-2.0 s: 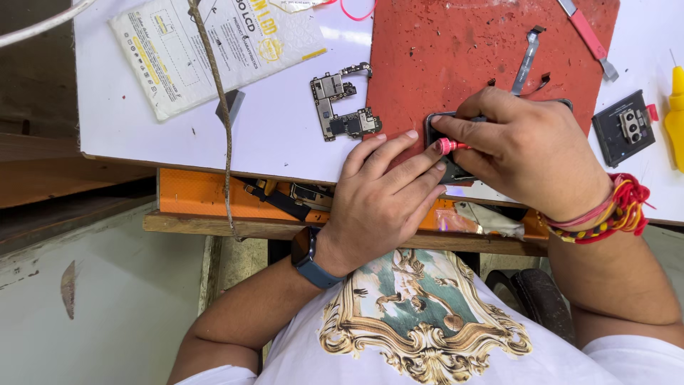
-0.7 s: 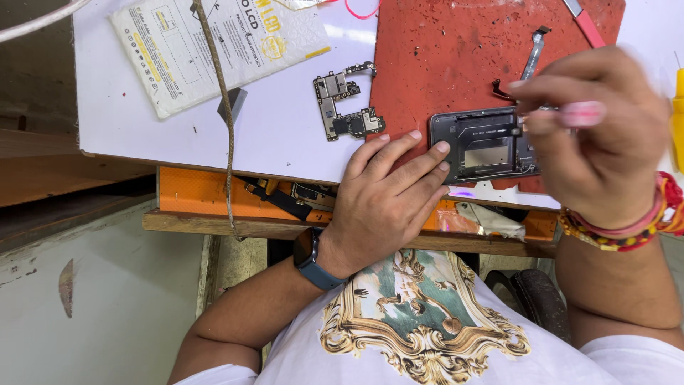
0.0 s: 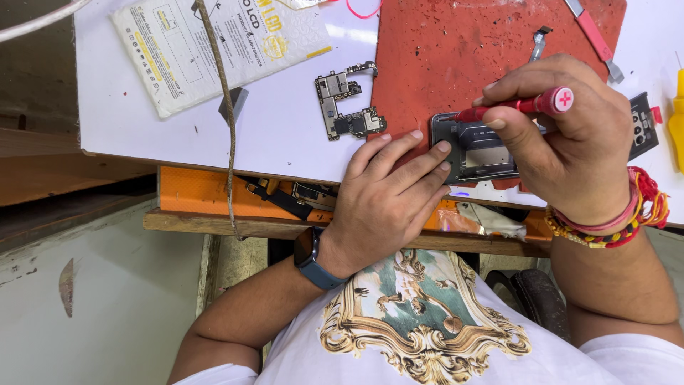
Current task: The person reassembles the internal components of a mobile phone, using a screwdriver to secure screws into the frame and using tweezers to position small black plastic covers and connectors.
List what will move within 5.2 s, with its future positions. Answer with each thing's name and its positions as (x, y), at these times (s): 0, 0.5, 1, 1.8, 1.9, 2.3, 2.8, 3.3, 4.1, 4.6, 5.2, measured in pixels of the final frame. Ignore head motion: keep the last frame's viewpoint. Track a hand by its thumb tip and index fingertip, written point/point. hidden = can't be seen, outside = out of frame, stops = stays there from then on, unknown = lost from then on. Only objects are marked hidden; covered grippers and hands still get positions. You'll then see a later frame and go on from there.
red precision screwdriver: (504, 109) (490, 118) (495, 116) (501, 99) (499, 97) (506, 94) (505, 98) (488, 113) (508, 97) (470, 21) (430, 53)
right hand: (484, 111)/(504, 101) (477, 130)/(486, 105) (471, 126)/(515, 112) (470, 110)/(499, 88) (472, 117)/(494, 77) (477, 113)/(509, 82) (477, 116)/(504, 86) (470, 135)/(480, 98) (471, 112)/(494, 42) (474, 44)/outside (426, 53)/(442, 46)

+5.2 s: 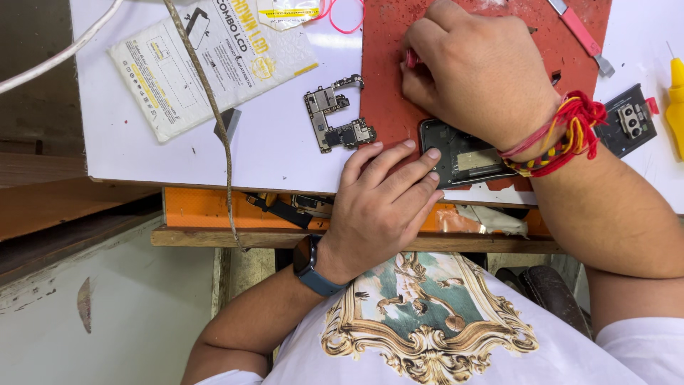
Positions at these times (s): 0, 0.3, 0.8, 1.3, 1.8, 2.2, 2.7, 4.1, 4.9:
red precision screwdriver: (414, 61) (469, 76) (468, 192) (472, 198) (527, 204) (529, 193) (514, 191) (512, 175) (511, 186)
right hand: (410, 61)/(425, 54) (457, 84)/(475, 76) (452, 193)/(455, 179) (464, 192)/(459, 177) (505, 191)/(504, 173) (533, 192)/(534, 186) (511, 191)/(515, 182) (485, 196)/(514, 165) (487, 196)/(520, 174)

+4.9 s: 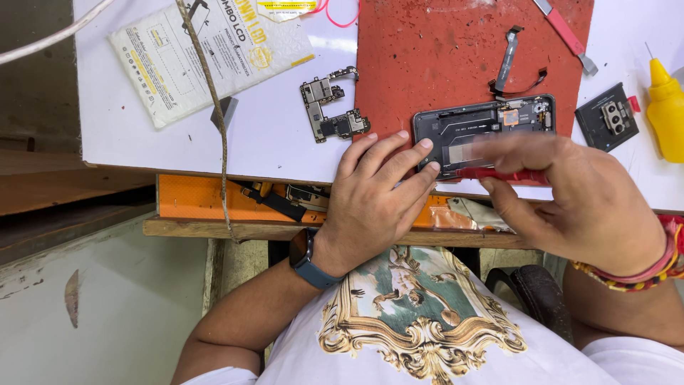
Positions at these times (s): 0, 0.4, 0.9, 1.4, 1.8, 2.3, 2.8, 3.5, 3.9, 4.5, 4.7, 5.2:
red precision screwdriver: (507, 173) (501, 175) (504, 184) (503, 188) (502, 144) outside (438, 31) (443, 177) (437, 185) (442, 198) (460, 198) (503, 185)
left hand: (429, 188)/(434, 168) (429, 188)/(432, 167) (429, 188)/(434, 167) (428, 187)/(433, 167) (427, 186)/(433, 166) (430, 186)/(431, 164) (431, 183)/(425, 162) (432, 187)/(418, 142) (435, 196)/(419, 139) (436, 198)/(424, 140) (436, 198)/(426, 158) (439, 193)/(428, 160)
right hand: (483, 184)/(516, 161) (477, 194)/(508, 161) (483, 195)/(505, 168) (475, 197)/(503, 176) (476, 163)/(534, 61) (499, 21)/(506, 6) (426, 40)/(442, 37) (435, 180)/(440, 162) (435, 195)/(431, 167) (436, 199)/(435, 174) (449, 192)/(450, 176) (488, 182)/(502, 171)

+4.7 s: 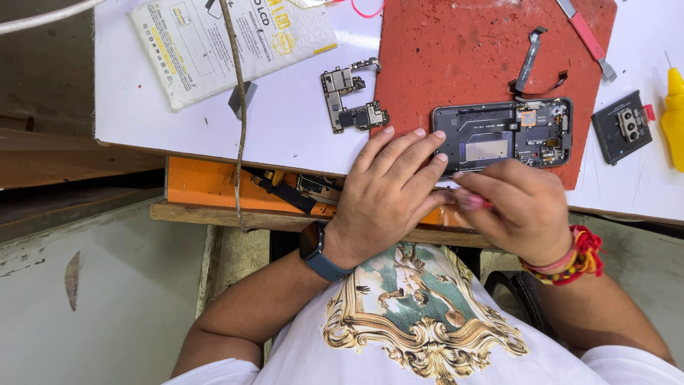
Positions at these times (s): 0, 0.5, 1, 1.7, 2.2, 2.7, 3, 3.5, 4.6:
red precision screwdriver: (472, 200) (520, 188) (515, 187) (505, 183) (502, 177) (503, 178) (502, 174) (504, 176) (500, 191)
right hand: (462, 193)/(464, 177) (505, 184)/(520, 174) (491, 184)/(511, 174) (486, 196)/(510, 173) (483, 197)/(507, 162) (487, 197)/(510, 168) (485, 193)/(509, 161) (485, 199)/(516, 168) (475, 201)/(499, 177)

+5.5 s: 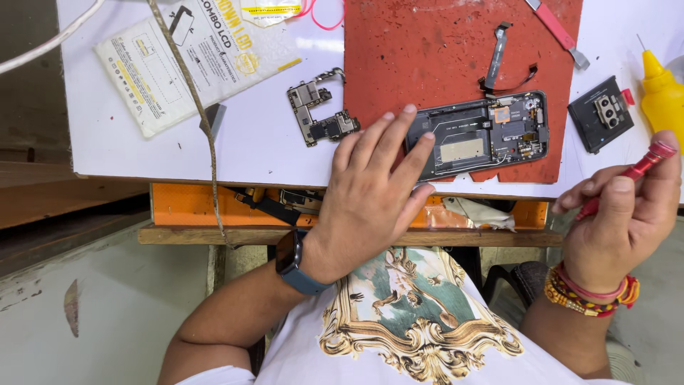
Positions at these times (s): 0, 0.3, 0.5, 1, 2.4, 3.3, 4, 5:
red precision screwdriver: (624, 180) (603, 161) (596, 162) (586, 162) (574, 74) (477, 68) (445, 162) (427, 184)
left hand: (430, 192)/(426, 137) (443, 188)/(438, 123) (432, 194)/(432, 128) (424, 196)/(415, 144) (434, 197)/(419, 170) (401, 166)/(399, 151) (423, 188)/(406, 158) (416, 183)/(409, 168)
right hand: (621, 180)/(655, 144) (592, 161)/(597, 140) (583, 164)/(586, 144) (573, 163)/(577, 144) (551, 85)/(559, 76) (470, 79)/(480, 66) (448, 165)/(437, 142) (439, 179)/(418, 152)

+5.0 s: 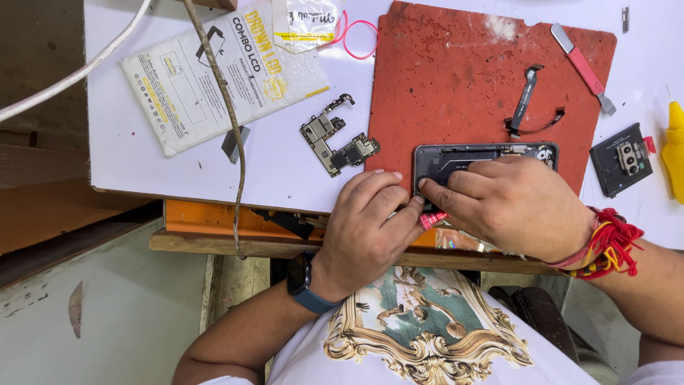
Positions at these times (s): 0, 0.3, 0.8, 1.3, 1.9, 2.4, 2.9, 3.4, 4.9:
red precision screwdriver: (436, 218) (440, 217) (505, 202) (624, 179) (521, 157) (528, 177) (537, 83) (491, 58) (519, 165)
opened black phone frame: (485, 175) (485, 175) (486, 183) (484, 182) (483, 180) (490, 206) stops
two-branched flex ribbon cable: (523, 104) (523, 104) (523, 104) (523, 104) (515, 106) (484, 112) stops
left hand: (425, 218)/(420, 204) (428, 223)/(422, 197) (442, 224)/(421, 180) (440, 220)/(420, 197) (440, 221)/(434, 177) (437, 237)/(435, 221) (437, 233)/(430, 220) stops
right hand: (449, 214)/(429, 185) (451, 218)/(431, 186) (495, 199)/(492, 174) (639, 177)/(595, 165) (510, 160)/(502, 134) (511, 175)/(509, 161) (519, 93)/(530, 89) (489, 69)/(503, 67) (514, 162)/(508, 154)

